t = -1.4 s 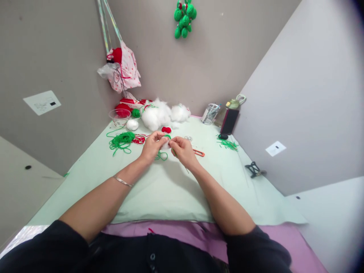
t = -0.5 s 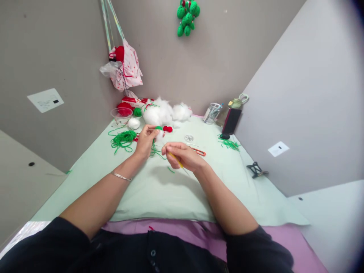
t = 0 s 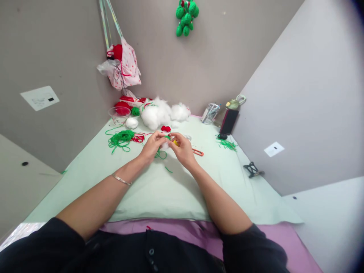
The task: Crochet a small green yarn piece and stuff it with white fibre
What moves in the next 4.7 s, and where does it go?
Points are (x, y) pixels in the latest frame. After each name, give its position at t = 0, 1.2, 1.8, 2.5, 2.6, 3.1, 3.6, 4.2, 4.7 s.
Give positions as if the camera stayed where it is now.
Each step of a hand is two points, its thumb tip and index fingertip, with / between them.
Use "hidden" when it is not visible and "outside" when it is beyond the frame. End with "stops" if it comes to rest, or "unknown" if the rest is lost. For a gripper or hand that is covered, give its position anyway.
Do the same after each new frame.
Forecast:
small green crochet piece with white stuffing: (167, 140) (163, 136) (165, 138) (165, 137) (161, 133) (162, 131) (165, 135) (167, 136) (169, 139)
yellow-handled crochet hook: (176, 143) (181, 148) (183, 153) (182, 154) (180, 159) (187, 161) stops
left hand: (170, 138)/(165, 139) (168, 137)/(166, 133) (169, 139)/(166, 134) (167, 137)/(167, 133) (163, 133)/(161, 131) (165, 130)/(164, 129) (165, 132)/(164, 134) (169, 135)/(168, 133) (172, 140)/(168, 136)
right hand: (168, 142)/(168, 137) (174, 137)/(171, 141) (171, 140)/(170, 147) (167, 141)/(164, 149) (163, 147)/(160, 156) (171, 147)/(168, 142) (170, 138)/(170, 145) (177, 133)/(177, 137) (170, 140)/(174, 147)

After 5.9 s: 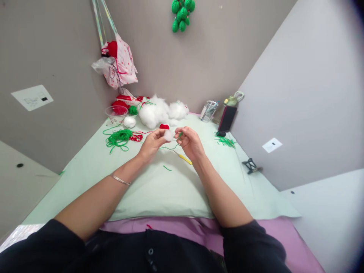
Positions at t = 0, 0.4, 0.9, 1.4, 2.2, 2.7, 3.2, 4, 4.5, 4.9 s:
left hand: (171, 138)/(170, 133) (170, 141)/(170, 134) (172, 139)/(171, 134) (167, 136)/(165, 134) (165, 138)/(161, 137) (173, 139)/(165, 136) (169, 136)/(164, 137) (169, 137)/(163, 134) (170, 139)/(168, 135) (173, 139)/(168, 136)
right hand: (181, 128)/(182, 135) (171, 135)/(175, 144) (171, 138)/(175, 143) (168, 139)/(170, 143) (166, 144)/(169, 145) (171, 140)/(172, 142) (169, 140)/(172, 143) (173, 134)/(177, 141) (169, 140)/(170, 146) (171, 139)/(176, 144)

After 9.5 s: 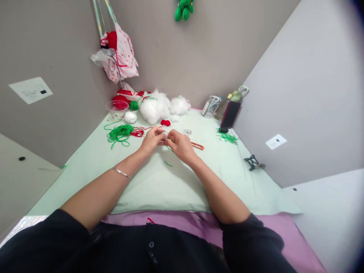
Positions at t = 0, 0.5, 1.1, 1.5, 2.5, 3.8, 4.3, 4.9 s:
small green crochet piece with white stuffing: (166, 135) (170, 133) (167, 134) (167, 133) (161, 125) (165, 129) stops
yellow-handled crochet hook: (186, 154) (186, 154) (186, 154) (187, 155) (188, 155) (181, 142) (183, 142) (187, 137)
left hand: (169, 135)/(164, 133) (174, 134)/(167, 134) (173, 133)/(166, 130) (172, 132)/(167, 131) (164, 127)/(160, 121) (169, 132)/(164, 127) (170, 131)/(166, 128) (169, 132)/(166, 129)
right hand: (167, 140)/(170, 141) (172, 133)/(175, 138) (167, 132)/(172, 138) (170, 133)/(172, 139) (185, 151)/(183, 151) (171, 133)/(173, 140) (171, 132)/(172, 137) (177, 124)/(174, 131)

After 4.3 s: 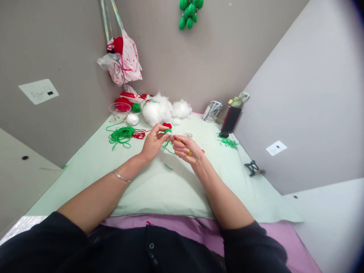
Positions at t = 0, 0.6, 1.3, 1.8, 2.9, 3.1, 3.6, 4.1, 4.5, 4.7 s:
small green crochet piece with white stuffing: (168, 133) (166, 133) (166, 133) (167, 135) (165, 132) (165, 133) (167, 133) (167, 137) (164, 131) (162, 129)
yellow-handled crochet hook: (184, 146) (188, 141) (181, 150) (173, 143) (174, 144) (172, 143) (173, 141) (170, 142) (183, 154) (175, 159)
left hand: (172, 134)/(167, 131) (170, 135)/(168, 132) (171, 135)/(166, 130) (171, 134)/(167, 133) (168, 133)/(167, 128) (169, 134)/(168, 129) (170, 134)/(170, 129) (171, 137)/(170, 136) (165, 133)/(165, 130) (163, 130)/(163, 125)
right hand: (172, 135)/(173, 140) (178, 128)/(176, 135) (170, 137)/(170, 144) (168, 138)/(170, 145) (170, 136)/(169, 143) (169, 139)/(168, 145) (171, 138)/(169, 145) (168, 143)/(170, 148) (165, 142)/(165, 152) (164, 142)/(160, 149)

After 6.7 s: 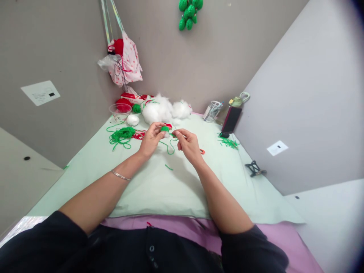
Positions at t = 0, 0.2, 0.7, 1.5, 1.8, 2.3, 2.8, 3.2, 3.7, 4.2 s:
yellow-handled crochet hook: (175, 136) (180, 137) (183, 139) (179, 148) (177, 151) (180, 152) (184, 150) (176, 150) (176, 156) hidden
left hand: (168, 132)/(165, 127) (170, 133)/(168, 127) (174, 136)/(175, 130) (165, 131)/(164, 127) (166, 132)/(166, 128) (169, 134)/(169, 129) (170, 136)/(171, 131) (170, 136)/(171, 138) (166, 131)/(167, 128) (167, 134)/(169, 129)
right hand: (175, 131)/(173, 136) (171, 134)/(172, 138) (172, 136)/(176, 141) (179, 129)/(175, 134) (168, 139)/(164, 145) (169, 139)/(168, 145) (171, 137)/(172, 145) (167, 140)/(171, 147) (166, 148)/(165, 156) (161, 144)/(160, 145)

